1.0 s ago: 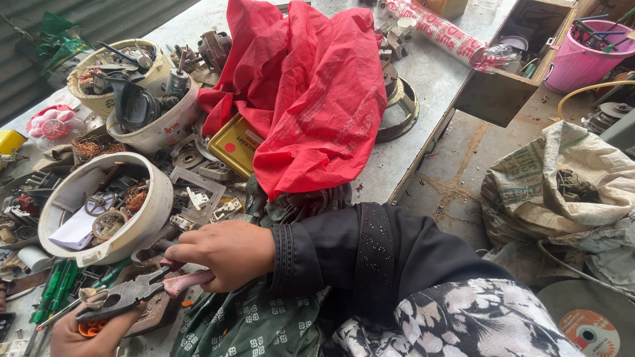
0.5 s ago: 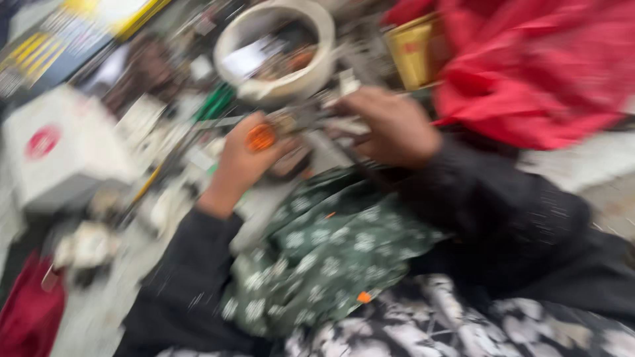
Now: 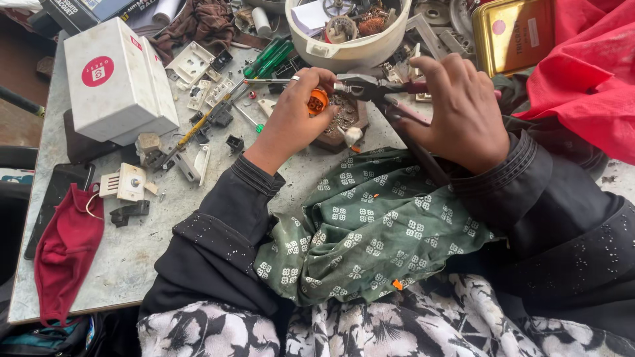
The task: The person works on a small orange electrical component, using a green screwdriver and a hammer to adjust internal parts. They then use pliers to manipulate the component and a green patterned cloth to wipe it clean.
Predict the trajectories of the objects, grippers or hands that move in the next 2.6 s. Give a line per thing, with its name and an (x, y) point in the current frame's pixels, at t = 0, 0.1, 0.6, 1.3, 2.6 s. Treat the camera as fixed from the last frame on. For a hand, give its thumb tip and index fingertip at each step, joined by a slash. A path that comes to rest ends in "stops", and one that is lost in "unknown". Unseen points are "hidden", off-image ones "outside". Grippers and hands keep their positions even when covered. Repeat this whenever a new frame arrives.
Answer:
red-handled pliers: (385, 94) (389, 84) (424, 95) (431, 93) (431, 93)
orange plastic component housing: (316, 101) (319, 99) (332, 83) (297, 54) (257, 92)
small white and metal component insert: (352, 135) (352, 135) (352, 135) hidden (384, 105)
left hand: (336, 110)/(332, 81) (330, 108)/(333, 78) (326, 85)/(341, 61) (299, 66)/(311, 34) (373, 117)/(383, 87)
right hand: (401, 122)/(416, 62) (407, 112)/(430, 56) (433, 102)/(451, 81) (395, 170)/(363, 159) (390, 130)/(391, 93)

